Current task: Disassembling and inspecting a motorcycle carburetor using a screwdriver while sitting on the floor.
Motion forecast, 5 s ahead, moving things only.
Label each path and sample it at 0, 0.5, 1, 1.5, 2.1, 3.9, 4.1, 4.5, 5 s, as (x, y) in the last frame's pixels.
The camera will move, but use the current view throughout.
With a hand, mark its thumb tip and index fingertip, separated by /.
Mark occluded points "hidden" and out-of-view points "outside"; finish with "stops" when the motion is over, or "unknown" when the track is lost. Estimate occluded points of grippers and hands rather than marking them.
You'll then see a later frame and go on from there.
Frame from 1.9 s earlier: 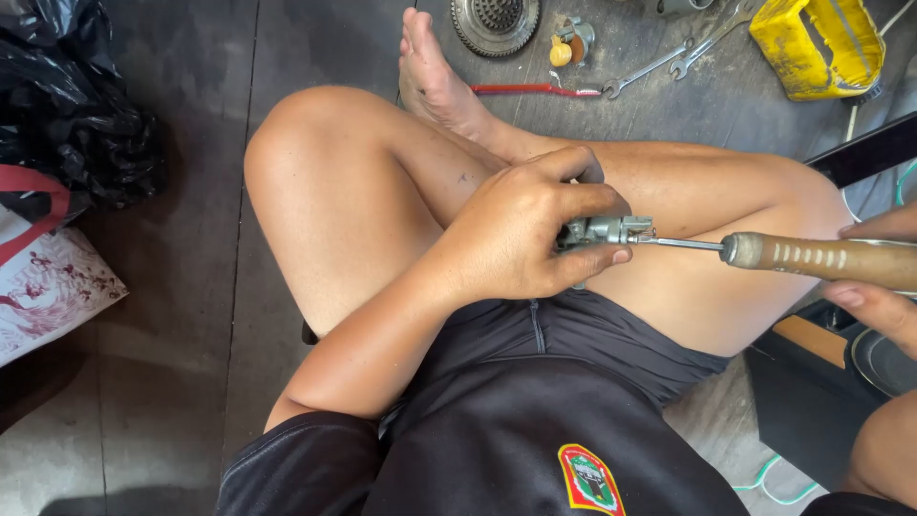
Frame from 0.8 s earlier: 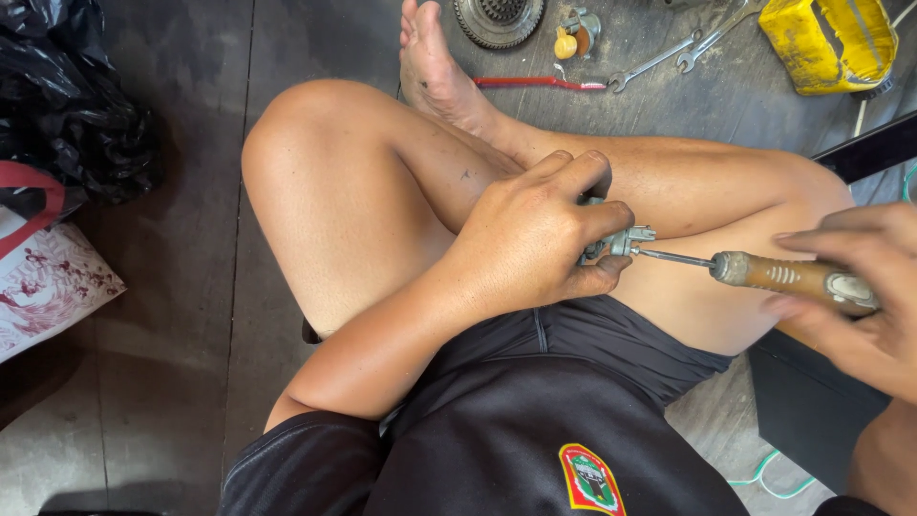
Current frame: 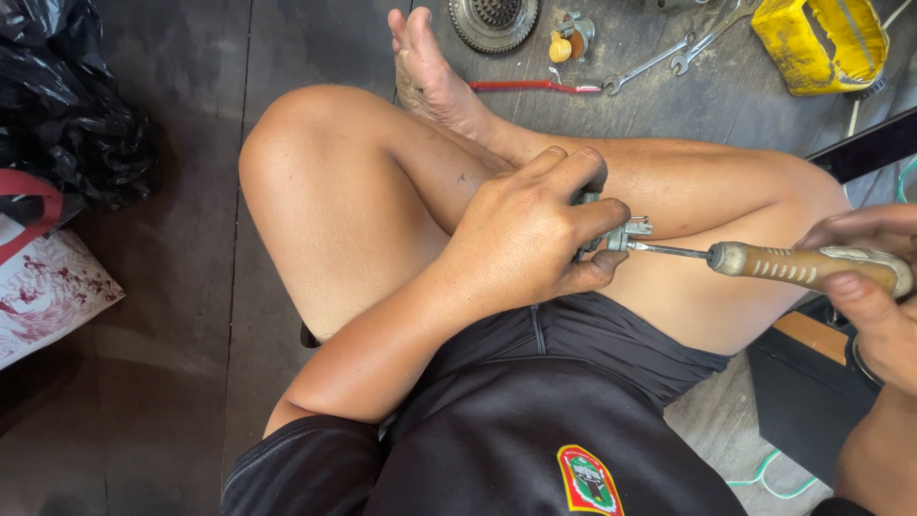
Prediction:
brown-handled screwdriver: (781, 264) (764, 261) (762, 252) (766, 262) (757, 258) hidden (786, 260) (763, 257) (763, 264)
left hand: (609, 251)/(614, 221) (608, 244)/(610, 219) (611, 246)/(616, 214) (611, 246)/(614, 218) (598, 248)/(624, 206) (622, 263)/(629, 222) (628, 256)/(634, 216) (615, 247)/(626, 211) (612, 248)/(618, 216)
right hand: (828, 271)/(833, 221) (883, 240)/(805, 254) (863, 230)/(815, 239) (876, 243)/(825, 253) (845, 238)/(804, 254) unknown

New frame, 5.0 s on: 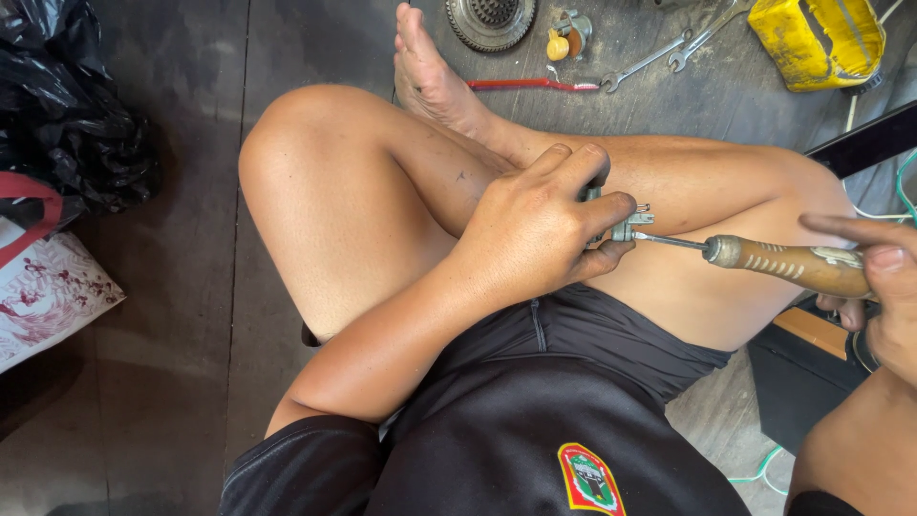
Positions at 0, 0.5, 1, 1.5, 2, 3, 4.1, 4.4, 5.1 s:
grey metal carburetor body: (609, 231) (608, 233) (604, 231) (563, 188) (533, 184) (570, 204) (569, 217) stops
brown-handled screwdriver: (767, 258) (766, 253) (747, 260) (719, 195) (728, 136) (819, 189) (811, 211) (809, 212) (803, 213)
left hand: (613, 241)/(619, 210) (614, 243)/(622, 207) (611, 244)/(619, 207) (585, 212)/(594, 167) (556, 190)/(551, 150) (588, 225)/(598, 184) (591, 238)/(605, 204) (592, 247)/(606, 212) (597, 244)/(610, 210)
right hand: (892, 240)/(830, 219) (860, 251)/(832, 240) (840, 250)/(807, 258) (798, 207)/(808, 186) (779, 141)/(765, 69) outside outside outside (895, 254)/(900, 173)

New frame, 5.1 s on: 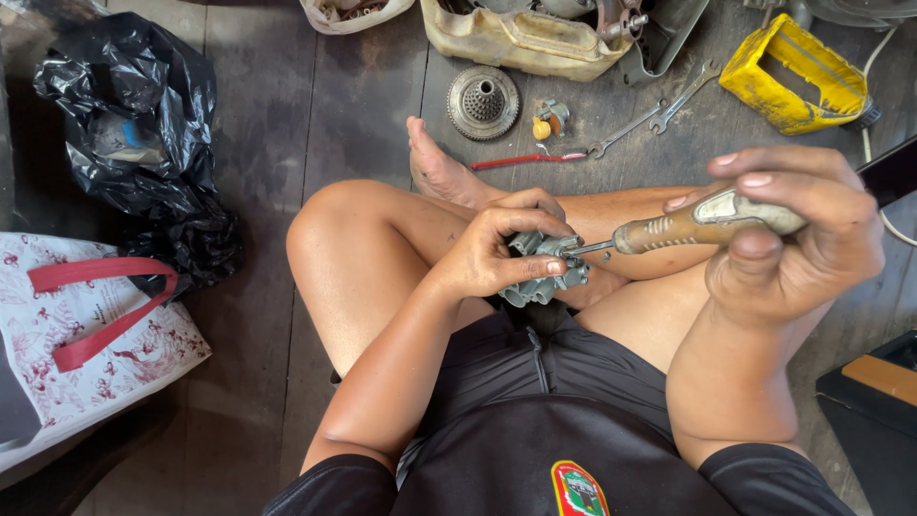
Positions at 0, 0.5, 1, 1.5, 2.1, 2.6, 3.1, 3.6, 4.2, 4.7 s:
grey metal carburetor body: (539, 252) (549, 245) (551, 248) (555, 252) (557, 257) (563, 258) (567, 260) stops
brown-handled screwdriver: (681, 226) (691, 251) (685, 265) (694, 271) (702, 275) (697, 285) (692, 287) (700, 297) (689, 295) (680, 300)
right hand: (742, 249)/(757, 186) (765, 224)/(751, 227) (716, 294)/(721, 245) (726, 306)/(738, 256) (733, 303)/(744, 255) (757, 296)/(723, 270) (724, 304)/(698, 272) (722, 299)/(735, 291) (697, 334)/(702, 275) (706, 307)/(686, 297)

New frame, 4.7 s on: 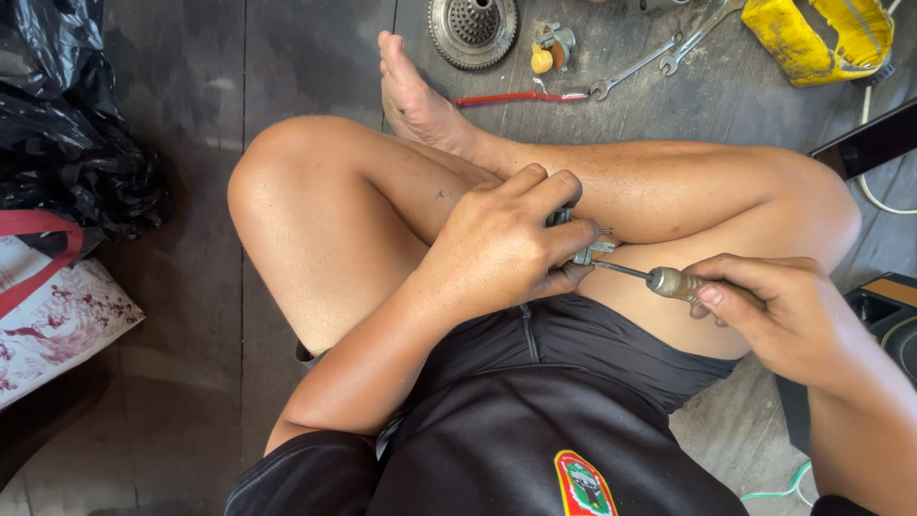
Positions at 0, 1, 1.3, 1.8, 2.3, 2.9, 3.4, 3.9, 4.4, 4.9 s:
grey metal carburetor body: (583, 252) (612, 281) (618, 308) (631, 309) (628, 282) (590, 261) (584, 263) (594, 247) (596, 262) (592, 268)
brown-handled screwdriver: (682, 285) (723, 309) (692, 334) (705, 326) (735, 280) (737, 215) (709, 214) (823, 218) (756, 230) (762, 246)
left hand: (577, 257)/(584, 230) (589, 279)/(602, 259) (609, 293)/(605, 290) (619, 291)/(615, 283) (611, 289)/(630, 262) (607, 239)/(622, 197) (597, 224)/(621, 225) (581, 201)/(614, 185) (600, 229)/(625, 209) (590, 221)/(618, 216)
right hand: (711, 296)/(688, 282) (658, 312)/(681, 274) (633, 315)/(653, 304) (642, 311)/(661, 303) (665, 282)/(679, 266) (693, 242)/(693, 229) (668, 246)/(670, 233) (733, 233)/(763, 203) (667, 269)/(707, 214) (685, 256)/(708, 230)

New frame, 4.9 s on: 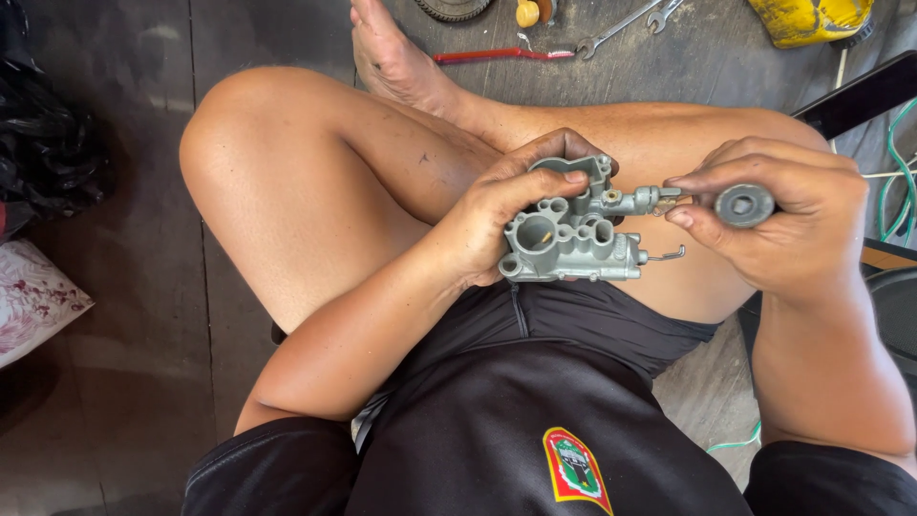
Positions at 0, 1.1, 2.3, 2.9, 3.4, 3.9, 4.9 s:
grey metal carburetor body: (573, 229) (587, 274) (545, 367) (541, 374) (557, 260) (562, 275) (584, 267)
brown-handled screwdriver: (744, 205) (749, 257) (607, 305) (647, 258) (752, 302) (707, 299) (676, 308)
left hand: (572, 177)/(600, 172) (599, 238)/(645, 215) (540, 313)/(566, 306) (546, 332)/(561, 333) (568, 270)/(573, 242) (569, 276)/(576, 246) (569, 253)/(574, 248)
right hand: (666, 218)/(689, 190) (677, 268)/(685, 233) (576, 330)/(564, 313) (627, 292)/(608, 242) (755, 327)/(787, 288) (729, 314)/(744, 302) (691, 341)/(700, 311)

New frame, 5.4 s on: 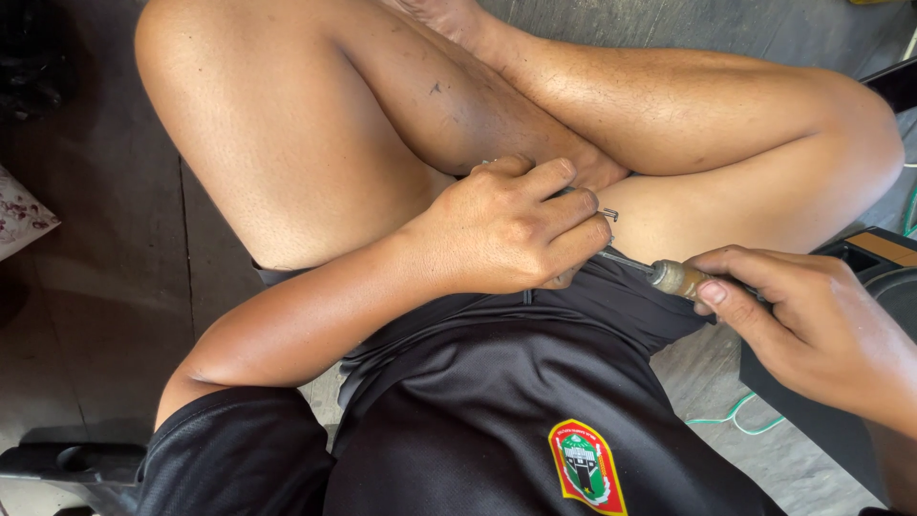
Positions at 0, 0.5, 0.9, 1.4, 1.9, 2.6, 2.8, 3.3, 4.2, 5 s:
grey metal carburetor body: (602, 229) (600, 227) (592, 236) (584, 240) (570, 239) (544, 252) (539, 252) (538, 257) (589, 22) outside
brown-handled screwdriver: (685, 281) (689, 285) (678, 277) (663, 284) (655, 281) (642, 288) (625, 284) (614, 289) (637, 20) (769, 15)
left hand: (580, 234)/(594, 219) (579, 229)/(584, 218) (570, 233)/(585, 214) (564, 242)/(586, 217) (552, 238)/(568, 215) (530, 256)/(540, 235) (529, 258)/(536, 236) (531, 267)/(532, 242) outside outside
right hand: (710, 295)/(697, 275) (682, 322)/(692, 265) (685, 309)/(680, 266) (675, 299)/(685, 261) (662, 304)/(654, 269) (644, 309)/(598, 268) (635, 308)/(597, 272) (632, 312)/(594, 276) (627, 25)/outside (622, 77)/outside

